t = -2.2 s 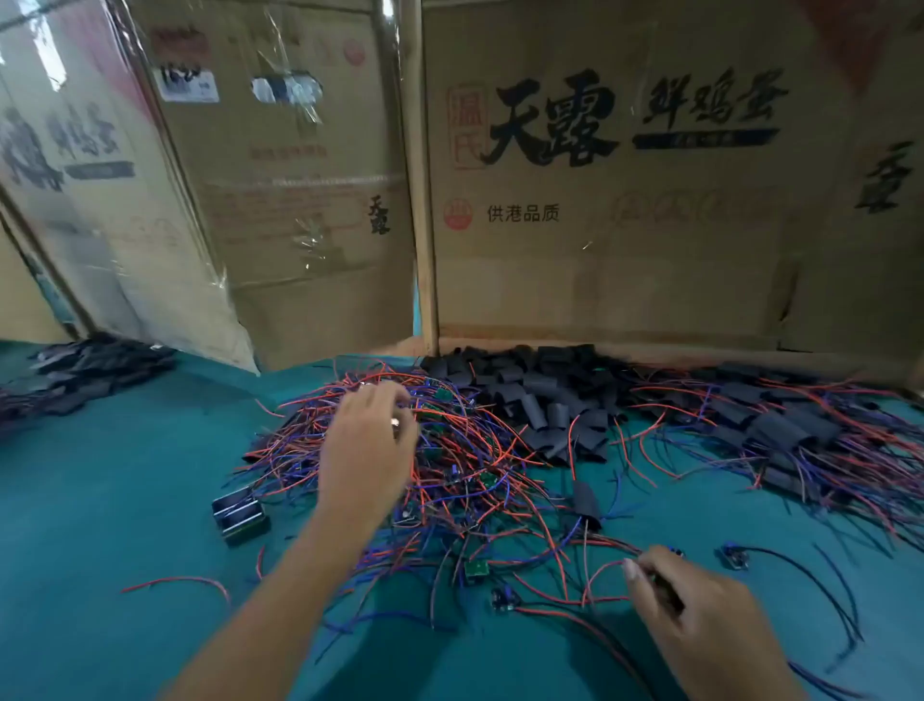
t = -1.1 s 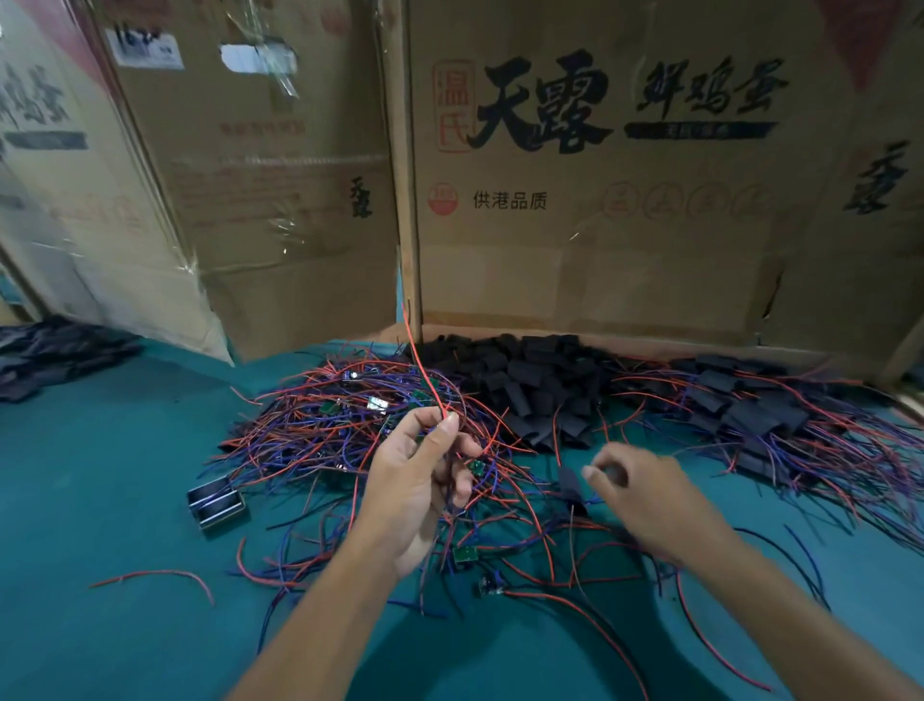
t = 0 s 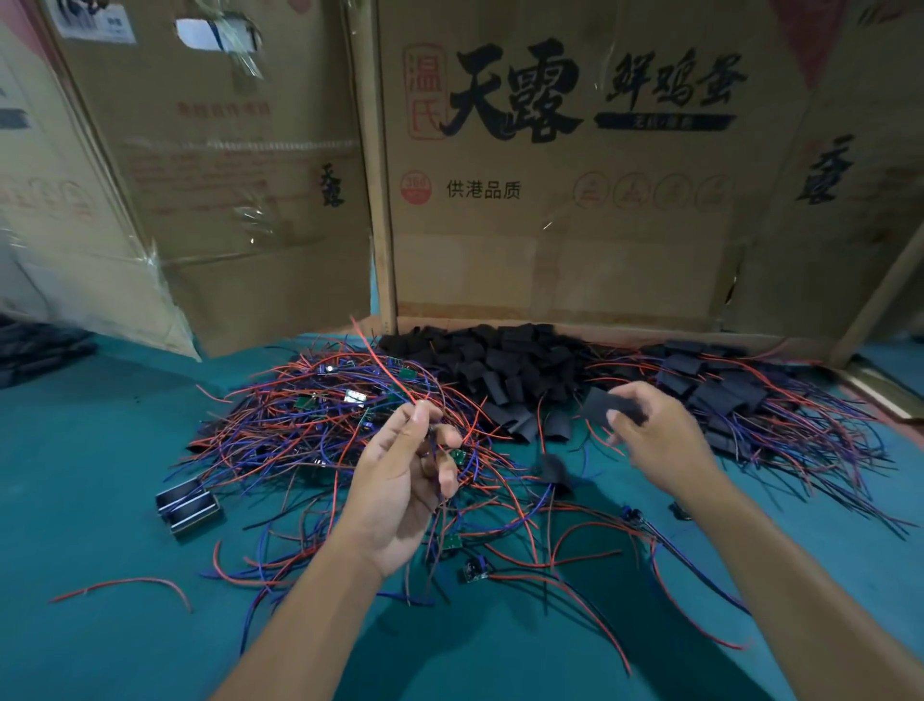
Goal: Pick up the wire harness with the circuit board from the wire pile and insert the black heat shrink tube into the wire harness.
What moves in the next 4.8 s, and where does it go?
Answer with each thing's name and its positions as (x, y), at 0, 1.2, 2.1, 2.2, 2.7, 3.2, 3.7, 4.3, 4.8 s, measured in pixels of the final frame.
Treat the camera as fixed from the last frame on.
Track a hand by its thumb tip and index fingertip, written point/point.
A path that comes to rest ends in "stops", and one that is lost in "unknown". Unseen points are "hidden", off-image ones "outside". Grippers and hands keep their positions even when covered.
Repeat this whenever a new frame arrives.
circuit board with red and blue wires: (429, 441) (395, 406) (372, 409) (369, 408) (431, 430) (516, 472) (519, 477) (524, 490) (532, 497)
black heat shrink tube: (612, 409) (525, 507) (448, 592) (448, 597) (476, 538) (549, 486) (546, 486) (541, 493) (540, 500)
left hand: (428, 409)/(442, 419) (398, 394)/(416, 390) (392, 394)/(404, 391) (389, 391)/(403, 389) (436, 407)/(448, 416) (508, 443)/(526, 451) (518, 465)/(519, 473) (522, 490)/(513, 485) (529, 503)/(520, 503)
right hand: (614, 408)/(606, 403) (523, 529)/(507, 482) (436, 627)/(444, 569) (433, 633)/(445, 567) (463, 562)/(470, 549) (534, 502)/(536, 463) (535, 506)/(538, 454) (537, 513)/(532, 458) (544, 536)/(538, 481)

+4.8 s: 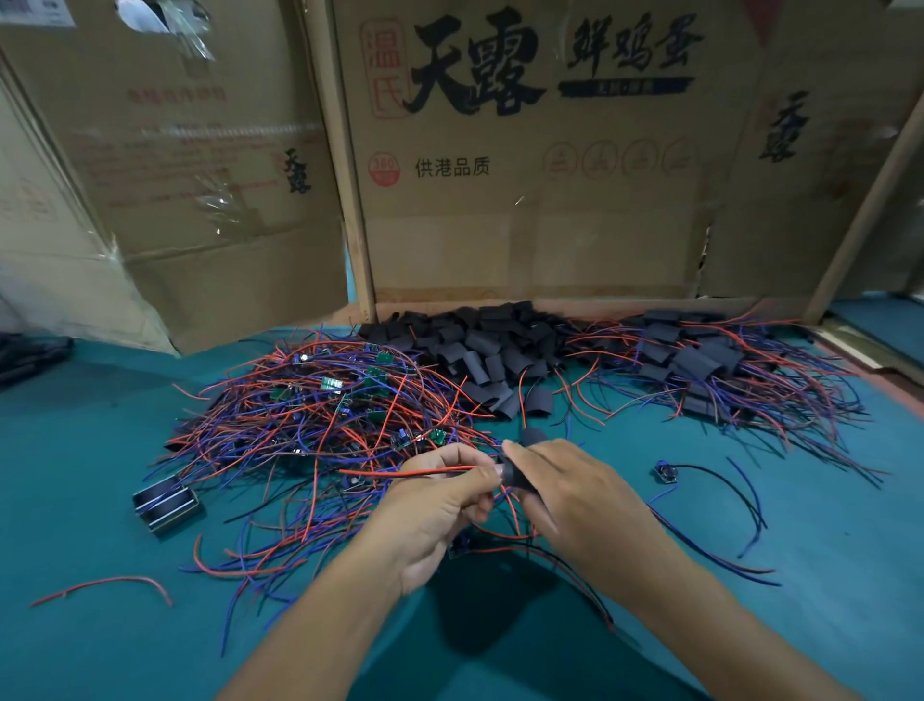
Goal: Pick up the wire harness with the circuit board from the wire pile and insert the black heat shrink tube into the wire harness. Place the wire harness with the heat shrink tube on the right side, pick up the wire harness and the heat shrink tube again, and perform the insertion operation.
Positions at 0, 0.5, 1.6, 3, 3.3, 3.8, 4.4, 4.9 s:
black heat shrink tube: hidden hidden hidden (573, 460) (564, 466) (561, 475) (575, 463) (590, 451)
circuit board with red and blue wires: hidden hidden hidden hidden hidden hidden (384, 303) (366, 353)
left hand: (507, 476)/(495, 477) (510, 468)/(524, 471) (449, 426)/(456, 438) (424, 428)/(425, 440) (345, 353)/(355, 355) (388, 354)/(386, 346) (396, 307)/(385, 300) (385, 355)/(384, 348)
right hand: (524, 508)/(515, 454) (682, 313)/(687, 280) (672, 339)/(681, 297) (569, 453)/(552, 438) (549, 482)/(537, 450) (550, 472)/(530, 457) (547, 480)/(547, 453) (557, 466)/(567, 440)

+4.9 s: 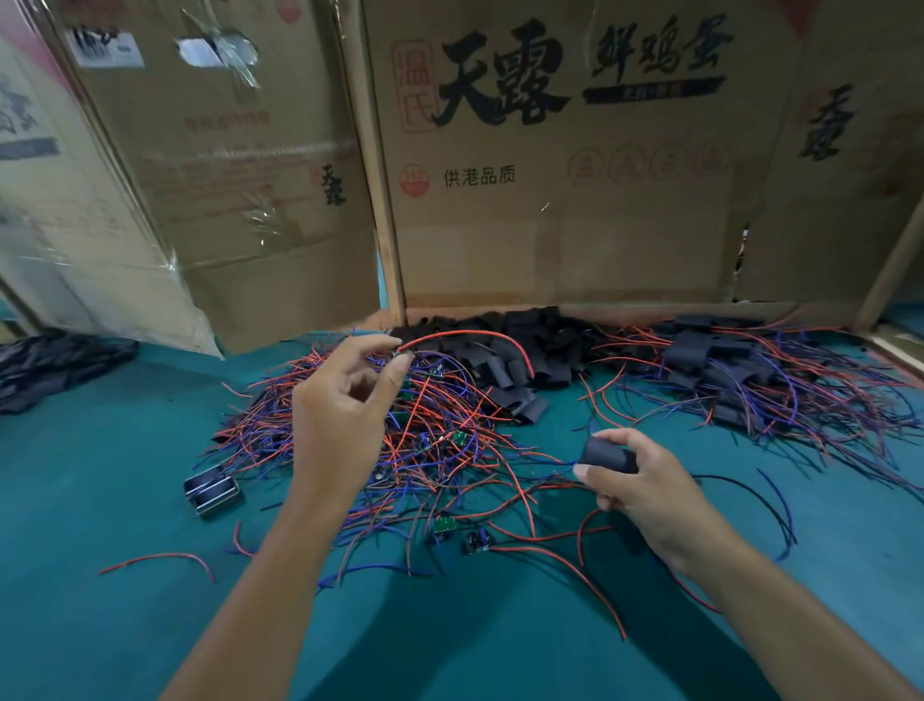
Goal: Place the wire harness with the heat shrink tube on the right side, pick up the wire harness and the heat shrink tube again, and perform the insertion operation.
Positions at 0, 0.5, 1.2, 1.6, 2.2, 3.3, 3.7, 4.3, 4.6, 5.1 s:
black heat shrink tube: (608, 457) (605, 453) (547, 483) (561, 467) (560, 461) (532, 497) (530, 489) (543, 476) stops
circuit board with red and blue wires: (387, 356) (398, 397) (409, 382) (412, 388) (407, 392) (393, 390) (404, 390) (411, 396) (460, 403) (470, 411)
left hand: (404, 358)/(403, 351) (396, 385)/(399, 384) (409, 378)/(402, 373) (409, 381)/(402, 377) (408, 384)/(403, 379) (392, 376)/(389, 376) (401, 381)/(397, 381) (409, 385)/(407, 383) (463, 402)/(458, 398) (474, 410)/(471, 410)
right hand: (574, 471)/(584, 445) (569, 463)/(595, 473) (526, 503)/(515, 459) (548, 484)/(531, 432) (555, 482)/(535, 425) (507, 519)/(517, 496) (501, 512)/(524, 497) (511, 496)/(528, 472) (518, 484)/(523, 444) (525, 486)/(532, 436)

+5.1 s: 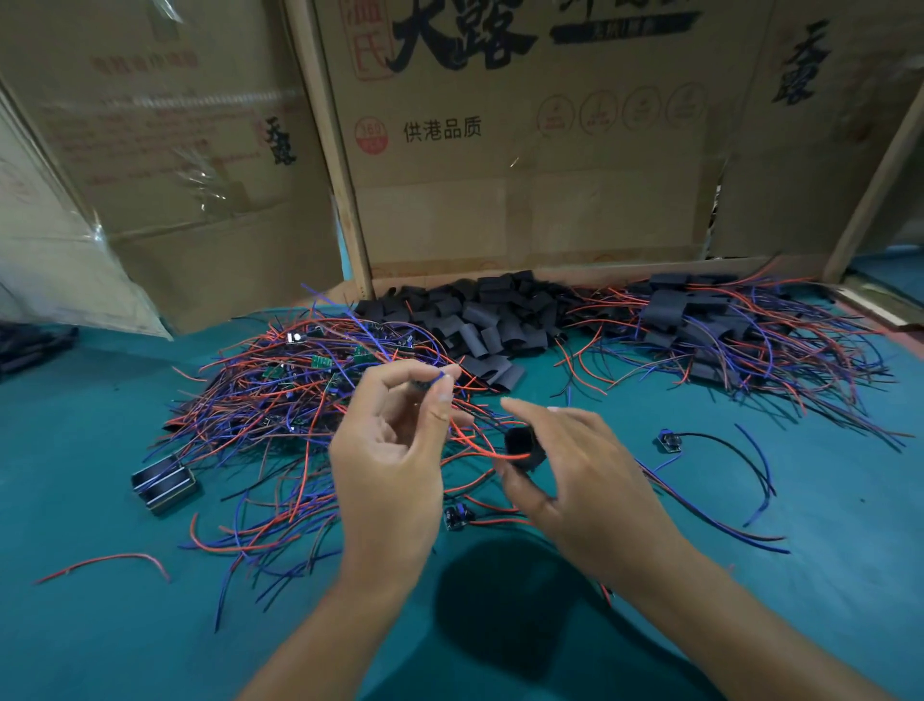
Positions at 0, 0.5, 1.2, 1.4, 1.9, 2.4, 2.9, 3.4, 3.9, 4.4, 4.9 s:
black heat shrink tube: (524, 445) (524, 462) (533, 449) (540, 435) (534, 424) (537, 419) (544, 417) (540, 422) (547, 422) (541, 432) (618, 334)
circuit board with red and blue wires: (437, 379) (412, 372) (501, 410) (492, 395) (501, 403) (502, 407) (512, 405) (508, 413) (522, 416) (524, 428) (607, 331)
left hand: (442, 377)/(438, 377) (430, 377)/(403, 369) (509, 415)/(508, 403) (496, 402)/(458, 333) (492, 405)/(498, 382) (481, 401)/(498, 391) (501, 418)/(503, 401) (498, 414)/(494, 405) (498, 421)/(506, 413) (500, 432)/(518, 431) (449, 410)/(459, 395)
right hand: (502, 456)/(508, 403) (492, 477)/(484, 415) (509, 465)/(490, 403) (513, 452)/(500, 394) (506, 445)/(509, 367) (511, 445)/(515, 374) (518, 437)/(516, 386) (518, 437)/(521, 378) (525, 438)/(532, 395) (519, 441)/(522, 419) (610, 340)/(611, 323)

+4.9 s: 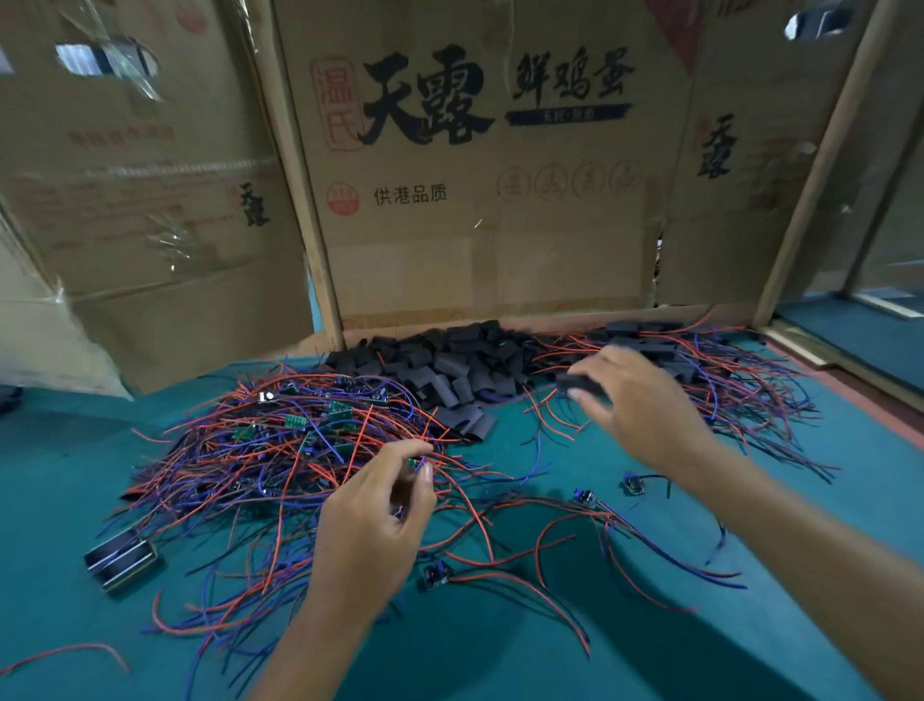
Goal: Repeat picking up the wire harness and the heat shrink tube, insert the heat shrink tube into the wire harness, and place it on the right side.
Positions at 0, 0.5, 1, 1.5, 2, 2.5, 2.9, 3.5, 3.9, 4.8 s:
black heat shrink tube: hidden (481, 420) (467, 459) (439, 475) (487, 471) (491, 478) (503, 468) (510, 479) (510, 456) (484, 485)
circuit board with red and blue wires: hidden hidden hidden hidden hidden hidden (354, 380) (358, 438) (341, 427) (335, 426)
left hand: (428, 470)/(437, 454) (387, 455)/(385, 443) (468, 515)/(458, 442) (448, 474)/(445, 453) (350, 414)/(357, 421) (347, 414)/(332, 398) (355, 386)/(352, 375) (357, 440)/(351, 427) (338, 434)/(327, 427) (329, 433)/(318, 424)
right hand: (574, 392)/(574, 375) (465, 442)/(482, 401) (469, 447)/(465, 441) (455, 509)/(437, 479) (482, 496)/(478, 462) (482, 499)/(482, 465) (496, 490)/(497, 463) (505, 498)/(497, 465) (513, 481)/(502, 444) (503, 501)/(474, 467)

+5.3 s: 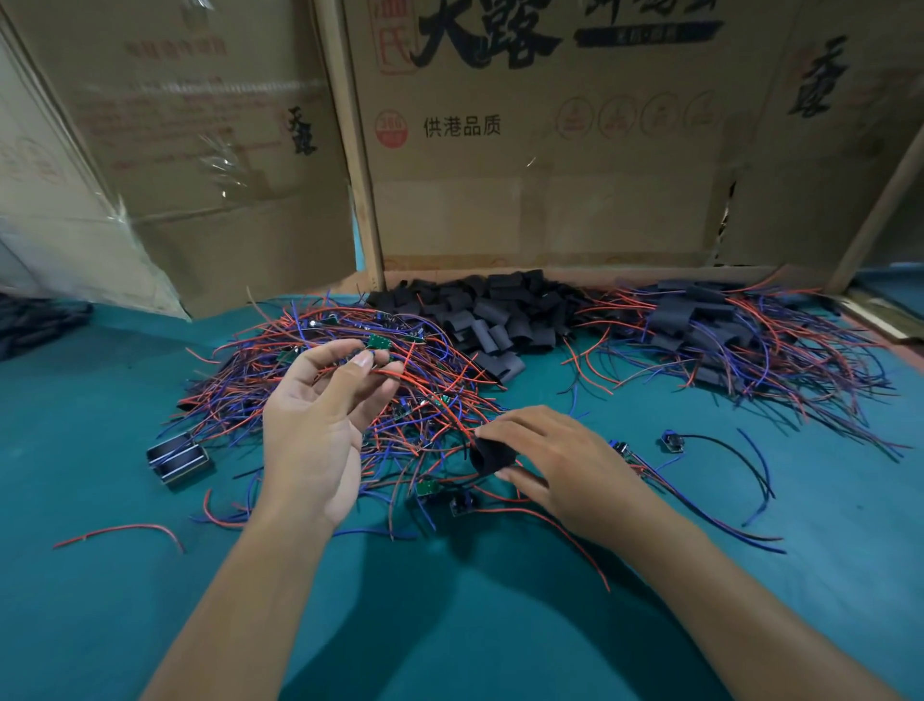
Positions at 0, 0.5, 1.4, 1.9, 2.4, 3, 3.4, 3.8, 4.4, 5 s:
black heat shrink tube: (491, 454) (478, 450) (516, 406) (510, 409) (510, 407) (509, 404) (521, 418) (625, 311) hidden hidden
circuit board with red and blue wires: (372, 350) (375, 347) (483, 391) (489, 400) (497, 399) (499, 400) (508, 410) (615, 307) hidden hidden
black heat shrink tube: hidden hidden hidden hidden hidden hidden hidden hidden (494, 354) (521, 342)
left hand: (362, 357)/(357, 347) (365, 359)/(358, 350) (465, 395)/(484, 377) (477, 406)/(485, 399) (482, 415)/(493, 406) (492, 445)/(504, 406) (496, 448)/(514, 405) (471, 417)/(482, 395) (424, 399)/(428, 401) (469, 408)/(437, 355)
right hand: (498, 473)/(480, 434) (476, 472)/(473, 422) (515, 424)/(515, 379) (513, 426)/(513, 383) (516, 424)/(508, 384) (519, 419)/(512, 382) (520, 426)/(514, 395) (618, 314)/(622, 302) (471, 366)/(499, 357) (497, 338)/(518, 362)

